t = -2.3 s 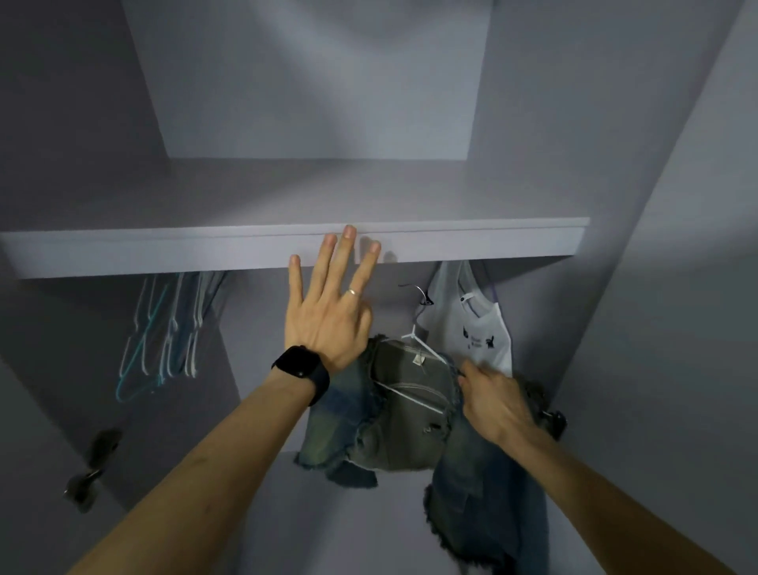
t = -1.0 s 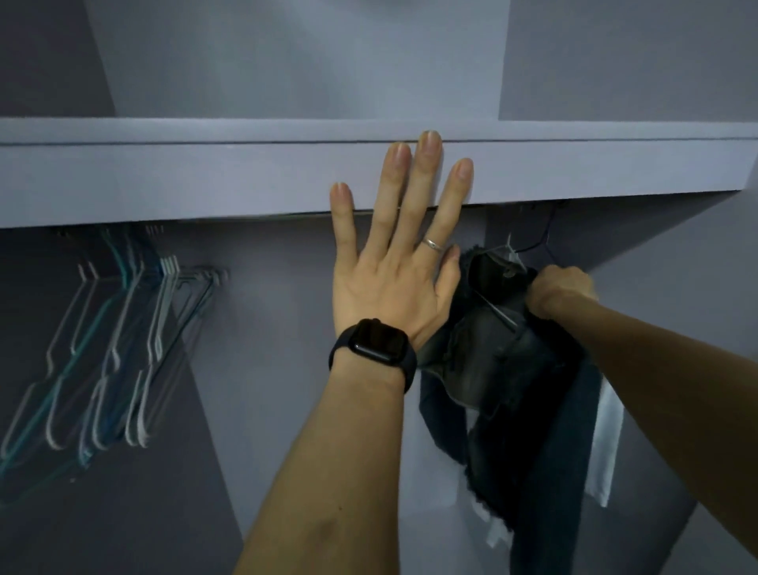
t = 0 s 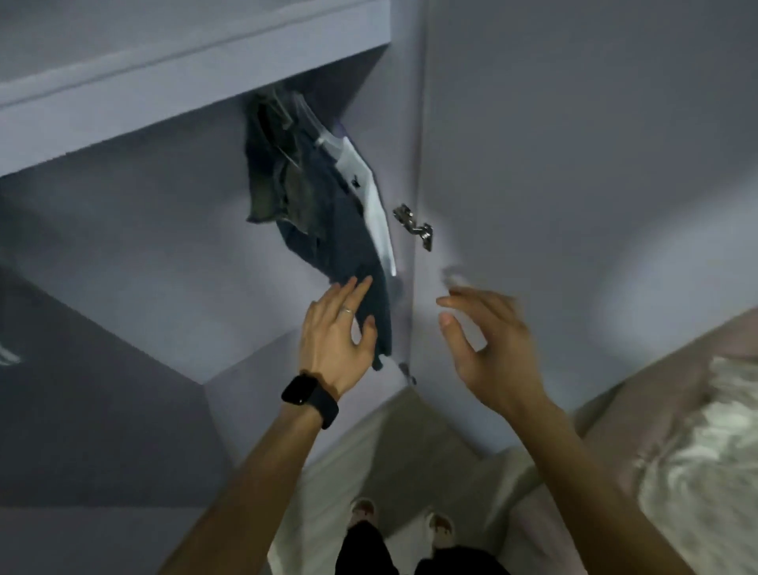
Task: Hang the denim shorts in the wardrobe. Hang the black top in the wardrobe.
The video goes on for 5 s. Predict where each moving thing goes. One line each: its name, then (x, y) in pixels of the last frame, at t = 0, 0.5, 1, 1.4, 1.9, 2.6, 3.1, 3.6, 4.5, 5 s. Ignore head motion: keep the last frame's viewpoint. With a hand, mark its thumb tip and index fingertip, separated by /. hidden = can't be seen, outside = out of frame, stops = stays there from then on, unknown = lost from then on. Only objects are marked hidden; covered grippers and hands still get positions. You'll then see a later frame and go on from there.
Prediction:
black top with white collar: hidden outside outside outside outside outside outside outside outside (517, 498)
left hand: (363, 317)/(358, 277) (595, 483)/(634, 461) outside outside outside outside outside outside outside (529, 440)/(498, 416)
right hand: (442, 314)/(437, 302) outside outside outside outside outside unknown

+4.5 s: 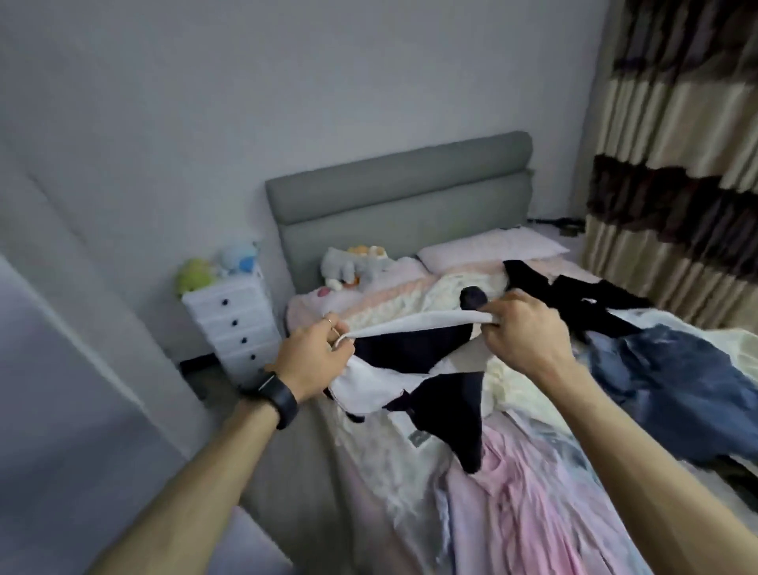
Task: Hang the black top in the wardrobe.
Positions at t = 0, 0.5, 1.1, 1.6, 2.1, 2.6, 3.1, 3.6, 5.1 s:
black top with white collar: (420, 379) outside outside outside hidden hidden hidden hidden outside
left hand: (352, 338)/(348, 338) outside outside unknown
right hand: (491, 324)/(476, 313) (212, 513)/(213, 528) outside outside unknown

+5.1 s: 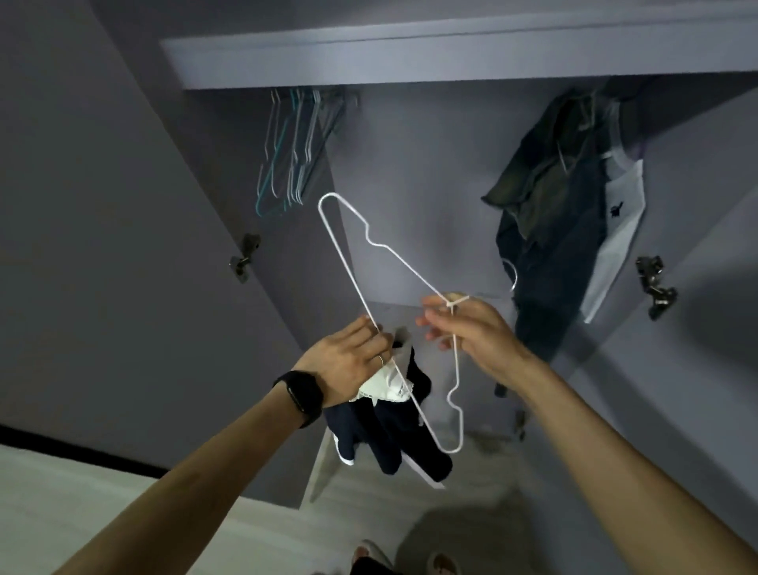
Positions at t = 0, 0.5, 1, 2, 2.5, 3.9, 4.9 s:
black top with white collar: (381, 415) (392, 400) (382, 403) (369, 327) (374, 331) (354, 345) (339, 357)
white wire hanger: (409, 314) (454, 387) (401, 318) (379, 224) (379, 261) (319, 268) (328, 278)
left hand: (363, 352)/(380, 348) (385, 348)/(380, 339) (304, 344)/(305, 340) (313, 210)/(313, 221) (272, 223)/(255, 234) (324, 228)/(325, 261) (346, 246)/(329, 268)
right hand: (422, 314)/(423, 307) (386, 315)/(417, 357) (412, 326)/(411, 329) (431, 236)/(441, 246) (400, 237)/(426, 259) (442, 299)/(467, 264) (404, 279)/(423, 291)

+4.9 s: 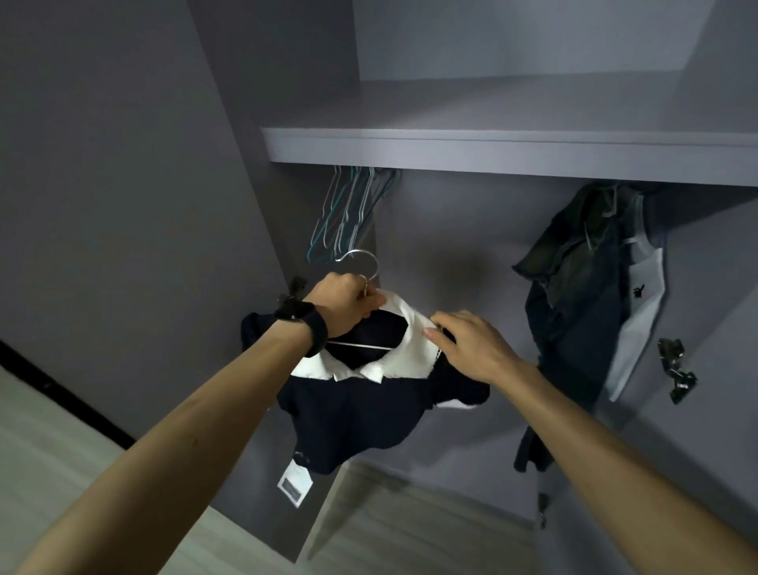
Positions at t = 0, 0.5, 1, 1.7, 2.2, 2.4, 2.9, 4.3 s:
black top with white collar: (361, 391) (420, 387) (488, 326) (513, 277) (525, 272) (539, 275) (538, 234) hidden
white wire hanger: (361, 320) (419, 327) (511, 259) (560, 203) (579, 206) (601, 206) hidden hidden
left hand: (380, 294)/(363, 311) (424, 295)/(419, 280) (439, 193)/(438, 140) (448, 178)/(443, 135) (450, 178)/(442, 136) (451, 177)/(441, 135) (458, 181)/(441, 132) outside
right hand: (426, 329)/(443, 341) (473, 350)/(483, 354) (529, 292)/(535, 301) (568, 229)/(586, 223) (596, 224)/(618, 228) (609, 226)/(633, 229) (573, 239)/(586, 227) outside

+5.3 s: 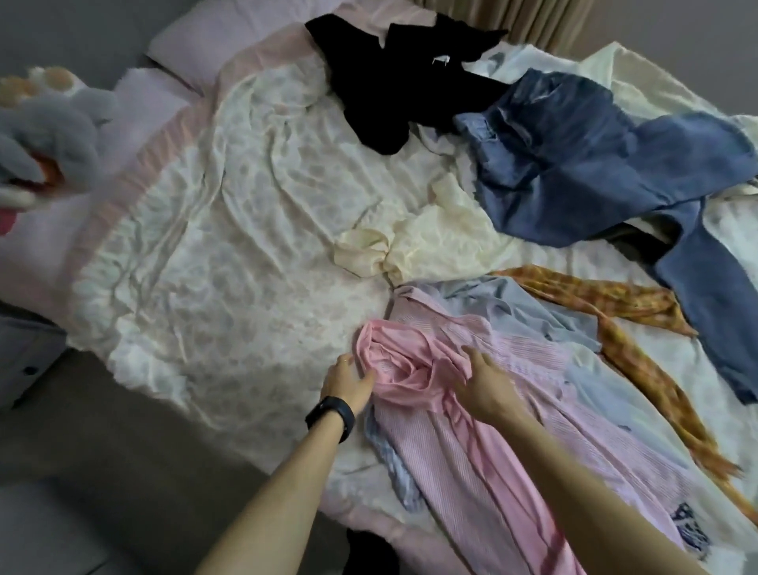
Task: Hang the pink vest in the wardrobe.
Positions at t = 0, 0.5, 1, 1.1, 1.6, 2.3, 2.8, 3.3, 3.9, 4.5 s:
pink vest: (456, 415) (484, 421) (505, 481) (506, 477) (532, 521) hidden hidden hidden hidden hidden
left hand: (375, 370)/(355, 360) (352, 371)/(349, 365) (358, 461)/(366, 457) (360, 464)/(366, 462) (323, 378)/(341, 366) unknown
right hand: (447, 367)/(462, 349) (438, 429)/(433, 414) (430, 455)/(443, 449) (390, 447)/(408, 430) (558, 304)/(577, 333) unknown

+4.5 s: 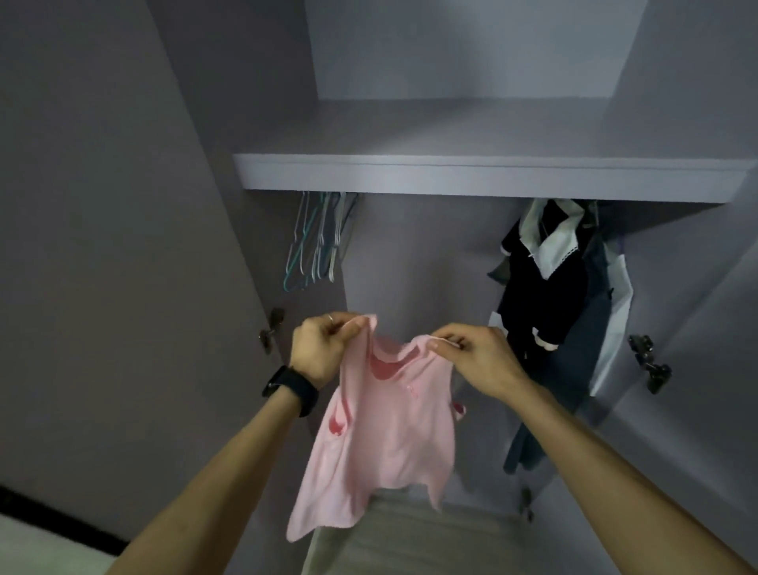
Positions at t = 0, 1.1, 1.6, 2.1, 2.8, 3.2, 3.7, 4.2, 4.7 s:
pink vest: (385, 427) (306, 363) (256, 358) (254, 383) (263, 370) (335, 430) (401, 490) (391, 442) (411, 410)
white wire hanger: hidden hidden (333, 225) (330, 236) (371, 256) (367, 322) (396, 368) (424, 387) (517, 405)
left hand: (358, 322)/(361, 323) (253, 293)/(261, 278) (196, 271)/(200, 264) (210, 282)/(208, 263) (210, 290)/(227, 277) (342, 361)/(347, 351) (363, 393)/(378, 391) (408, 370)/(407, 370) (324, 339)/(322, 346)
right hand: (434, 345)/(434, 346) (350, 283)/(345, 283) (325, 249)/(332, 267) (327, 261)/(334, 271) (401, 275)/(410, 309) (433, 351)/(469, 386) (416, 396)/(415, 382) (412, 393)/(415, 388) (508, 377)/(502, 374)

